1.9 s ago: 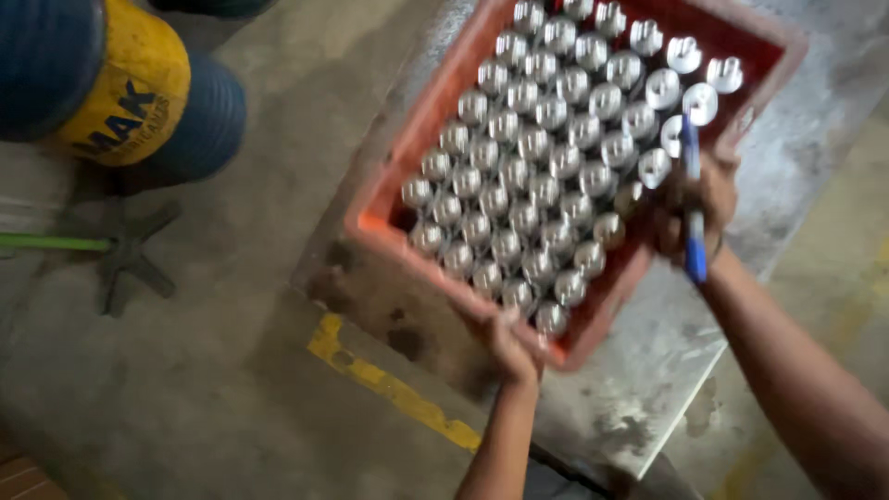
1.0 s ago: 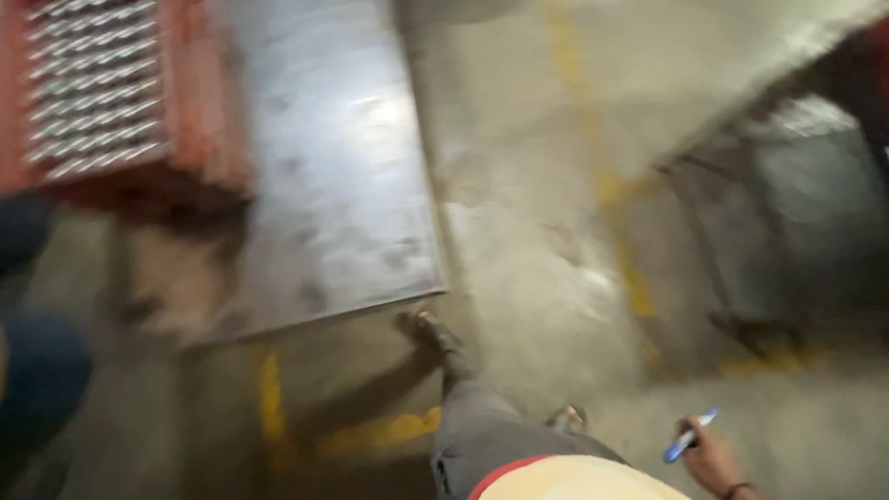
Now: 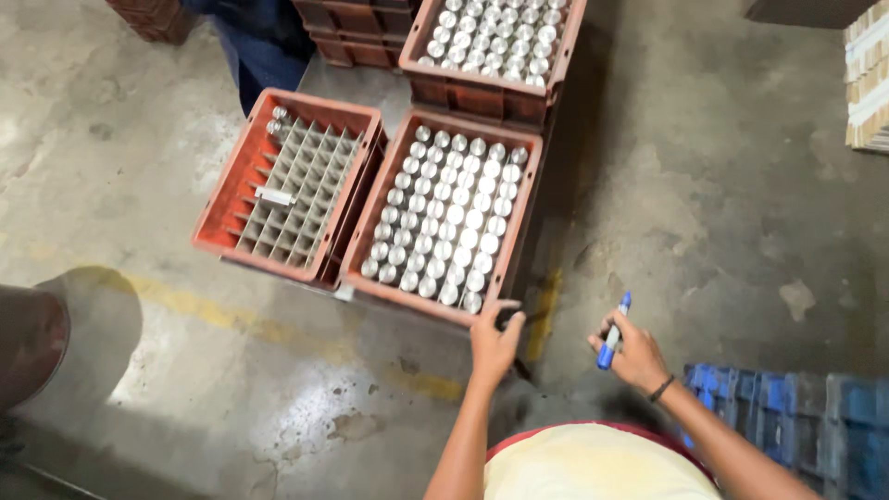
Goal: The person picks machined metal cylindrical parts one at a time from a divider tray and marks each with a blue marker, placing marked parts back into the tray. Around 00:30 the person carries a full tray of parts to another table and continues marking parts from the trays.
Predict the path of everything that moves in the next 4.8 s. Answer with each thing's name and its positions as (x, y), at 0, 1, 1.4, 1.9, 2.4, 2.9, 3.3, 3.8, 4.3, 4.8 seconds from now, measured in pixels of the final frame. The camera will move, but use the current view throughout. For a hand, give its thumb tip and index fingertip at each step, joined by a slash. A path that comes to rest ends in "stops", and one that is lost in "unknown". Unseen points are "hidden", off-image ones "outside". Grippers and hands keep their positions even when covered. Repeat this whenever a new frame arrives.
blue marker: (614, 332) (583, 134) (558, 71) (535, 80) (520, 91) (526, 100) (525, 81) (565, 89) (545, 136) (556, 160)
orange crate of metal parts: (444, 215) outside (475, 15) stops
orange crate of metal parts: hidden (433, 232) (459, 162) (452, 170) (440, 176) (440, 180) (437, 159) (448, 153) stops
machined metal cylinder: hidden hidden (451, 244) (451, 244) (451, 244) (451, 244) (451, 244) (446, 263) (456, 243) (483, 248)
left hand: (528, 294)/(522, 284) (509, 137)/(479, 140) (433, 256)/(404, 252) (457, 270)/(419, 264) (406, 282)/(385, 292) (423, 312)/(396, 314) (421, 300)/(398, 305) (466, 309)/(438, 317) (424, 315)/(434, 292) (464, 269)/(461, 260)
right hand: (574, 328)/(594, 317) (569, 162)/(565, 132) (531, 106)/(536, 65) (500, 85)/(506, 61) (492, 118)/(498, 84) (499, 130)/(506, 98) (496, 109)/(513, 83) (516, 80)/(502, 96) (518, 160)/(504, 160) (529, 190)/(512, 186)

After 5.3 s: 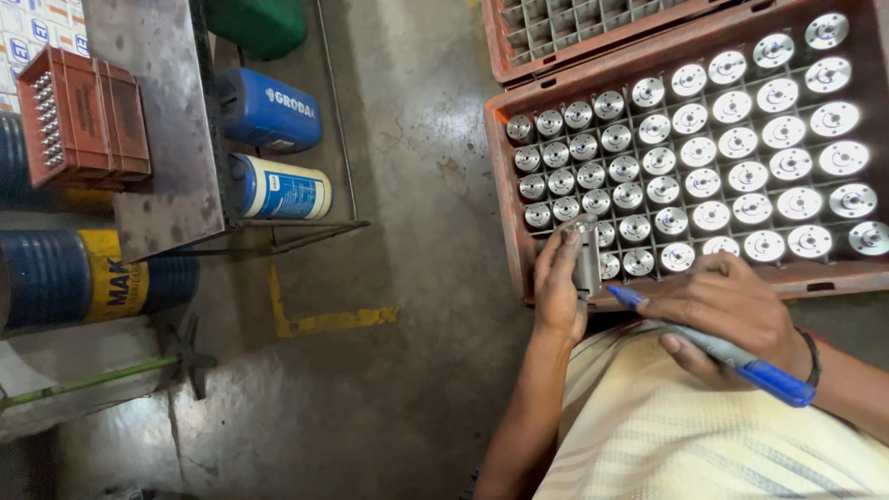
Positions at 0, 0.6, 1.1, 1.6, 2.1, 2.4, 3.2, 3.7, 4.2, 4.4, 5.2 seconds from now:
blue marker: (714, 347) (677, 324) (667, 348) (710, 313) (663, 338) (686, 334) (725, 310) (702, 320) (733, 320) (739, 315) (707, 354)
machined metal cylinder: (586, 258) (576, 255) (567, 265) (550, 259) (535, 253) stops
machined metal cylinder: hidden hidden hidden (541, 252) (585, 248) (587, 256) hidden hidden hidden hidden (558, 250)
machined metal cylinder: (604, 225) (604, 225) (604, 225) (604, 225) hidden hidden (581, 238) (603, 249) (588, 251) hidden hidden
machined metal cylinder: (635, 228) (635, 228) (635, 228) (635, 228) hidden hidden hidden hidden hidden (601, 242) (639, 250)
left hand: (572, 236)/(584, 222) (541, 231)/(571, 215) (548, 247)/(561, 236) (567, 261)/(539, 237) (558, 227)/(587, 224) (576, 236)/(576, 225) (571, 247)/(550, 223) (561, 220)/(594, 217) (579, 261)/(565, 237) (611, 255)/(583, 234) (613, 231)/(605, 217)
right hand: (669, 326)/(655, 305) (636, 313)/(627, 296) (625, 326)/(616, 311) (668, 300)/(658, 275) (626, 313)/(622, 300) (634, 324)/(628, 307) (672, 296)/(666, 275) (652, 318)/(645, 299) (688, 301)/(682, 277) (697, 298)/(692, 274) (670, 325)/(667, 307)

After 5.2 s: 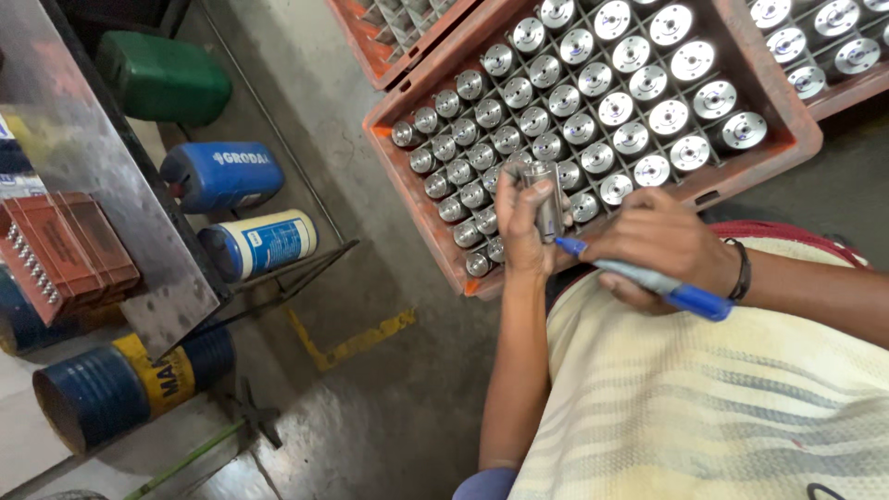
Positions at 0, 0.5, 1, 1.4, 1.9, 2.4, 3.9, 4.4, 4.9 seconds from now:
blue marker: (645, 278) (693, 219) (658, 268) (655, 252) (729, 205) (682, 266) (698, 238) (711, 243) (771, 217)
machined metal cylinder: (546, 201) (538, 198) hidden hidden hidden hidden hidden hidden (527, 197)
machined metal cylinder: (563, 173) (563, 173) hidden hidden hidden (554, 157) hidden hidden hidden
left hand: (541, 180)/(531, 168) (555, 191)/(536, 177) (531, 159)/(547, 138) (554, 164)/(553, 150) (572, 196)/(551, 171) (509, 142)/(549, 131) (559, 123)/(591, 125) (603, 137)/(606, 129) (621, 154)/(600, 147)
right hand: (603, 261)/(595, 245) (645, 212)/(637, 190) (619, 251)/(610, 232) (618, 238)/(610, 222) (679, 191)/(672, 165) (641, 241)/(638, 224) (652, 229)/(647, 213) (666, 225)/(662, 207) (718, 202)/(717, 173)

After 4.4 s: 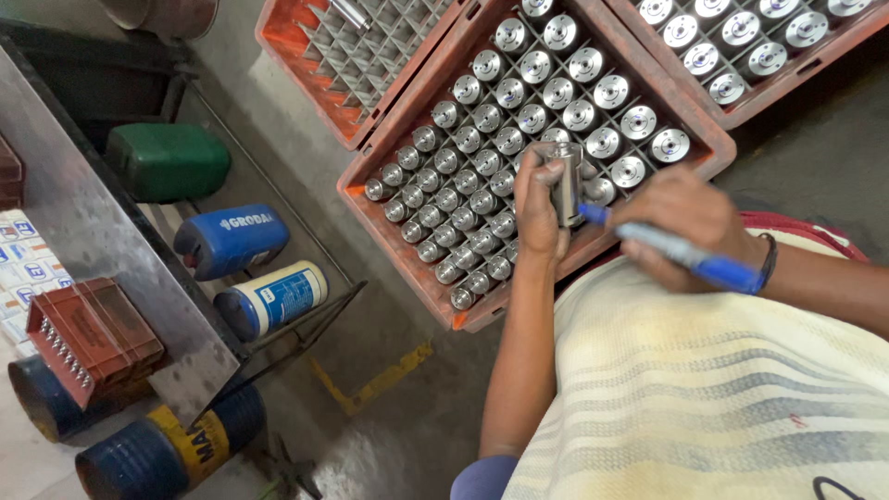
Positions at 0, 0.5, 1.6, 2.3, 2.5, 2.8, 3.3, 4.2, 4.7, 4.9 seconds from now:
blue marker: (672, 249) (721, 217) (682, 265) (714, 231) (702, 241) (648, 267) (670, 265) (633, 253) (638, 281) (665, 240)
machined metal cylinder: (565, 187) (567, 181) hidden (574, 165) stops
machined metal cylinder: (600, 192) (600, 192) (572, 193) (598, 192) stops
machined metal cylinder: hidden hidden hidden (571, 213) (536, 222) (548, 201) (549, 210) (561, 211) (569, 211) (569, 211)
machined metal cylinder: hidden hidden hidden hidden hidden hidden hidden (528, 215) (532, 222) (539, 239)
left hand: (560, 161)/(565, 151) (580, 174)/(562, 168) (573, 172)/(567, 160) (583, 222)/(551, 215) (553, 222)/(539, 201) (531, 178)/(553, 166) (545, 184)/(561, 179) (510, 195)/(531, 178) (516, 205)/(524, 182) (520, 228)/(526, 221)
right hand: (628, 237)/(622, 221) (670, 210)/(665, 183) (636, 251)/(626, 233) (666, 221)/(660, 197) (646, 239)/(638, 219) (605, 252)/(599, 238) (622, 257)/(613, 240) (586, 263)/(575, 247) (597, 268)/(588, 254) (622, 237)/(610, 217)

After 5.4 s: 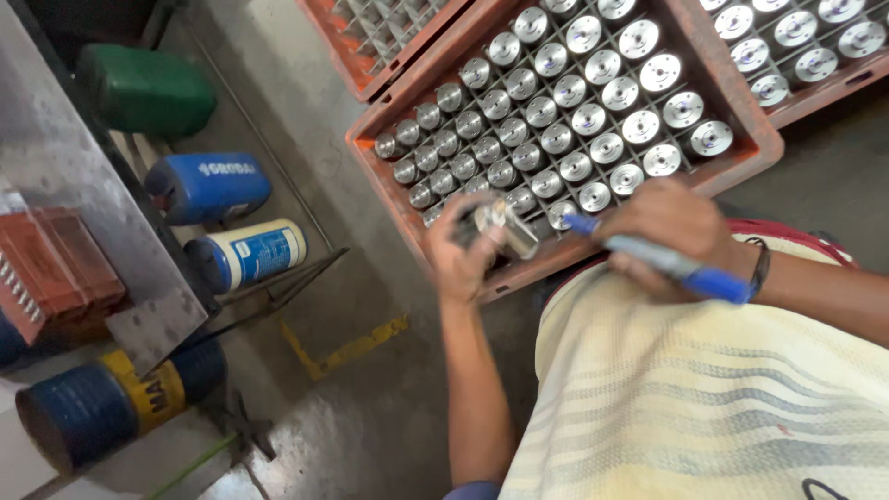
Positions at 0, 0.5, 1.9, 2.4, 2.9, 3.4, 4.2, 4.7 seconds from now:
blue marker: (657, 258) (629, 278) (623, 255) (629, 250) (616, 261) (594, 283) (602, 257) (605, 242)
machined metal cylinder: (506, 229) (527, 216) hidden (535, 224) stops
machined metal cylinder: hidden hidden (513, 221) (500, 247) (510, 238) stops
machined metal cylinder: hidden hidden hidden hidden (454, 257) (500, 236) (493, 248) (493, 248)
left hand: (504, 227)/(500, 197) (525, 190)/(518, 176) (485, 201)/(510, 184) (489, 242)/(493, 229) (463, 263)/(454, 233) (485, 215)/(486, 200) (485, 260)/(464, 247) (489, 262)/(469, 252)
right hand: (611, 249)/(603, 231) (588, 261)/(581, 246) (578, 264)/(567, 252) (585, 247)/(575, 230) (570, 263)/(559, 247) (564, 277)/(550, 263) (563, 256)/(550, 240) (566, 245)/(551, 228)

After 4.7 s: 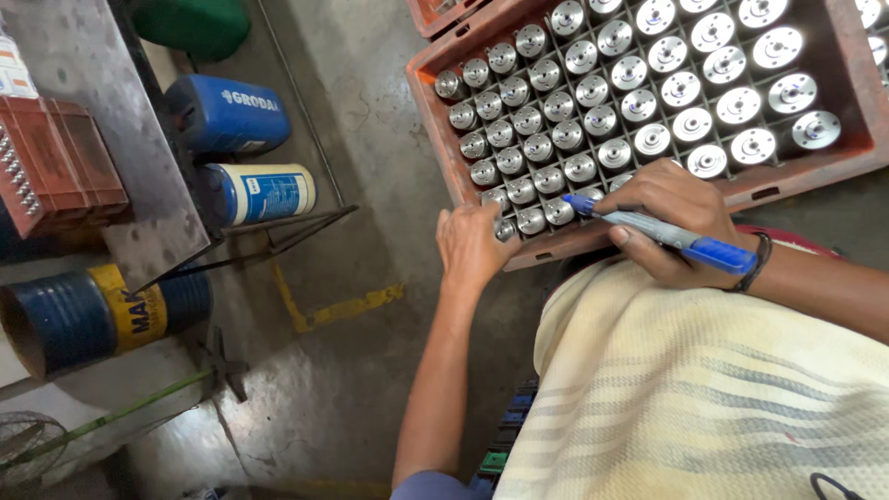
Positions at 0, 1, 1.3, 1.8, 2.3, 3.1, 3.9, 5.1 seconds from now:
blue marker: (660, 232) (636, 254) (645, 244) (646, 237) (610, 278) (640, 228) (635, 238) (644, 233)
machined metal cylinder: (503, 229) (522, 213) (490, 229) (503, 234) (503, 234) (503, 234) hidden hidden
machined metal cylinder: (485, 172) (485, 172) (485, 172) (476, 177) (525, 193) (484, 181) stops
machined metal cylinder: (510, 161) (510, 161) (510, 161) (510, 161) (510, 161) (510, 161) (532, 185) (504, 168)
machined metal cylinder: (538, 149) (538, 149) (538, 149) (538, 149) (538, 149) (538, 149) hidden (558, 170)
left hand: (517, 239)/(499, 225) (513, 197)/(515, 182) (506, 227)/(481, 213) (484, 182)/(457, 165) (498, 170)/(524, 156) (503, 182)/(481, 162) (507, 162)/(531, 150) (532, 141)/(569, 138)
right hand: (616, 228)/(605, 208) (587, 263)/(580, 247) (599, 240)/(590, 220) (607, 233)/(594, 211) (571, 260)/(562, 242) (600, 222)/(590, 200) (589, 239)/(583, 222) (599, 235)/(594, 217)

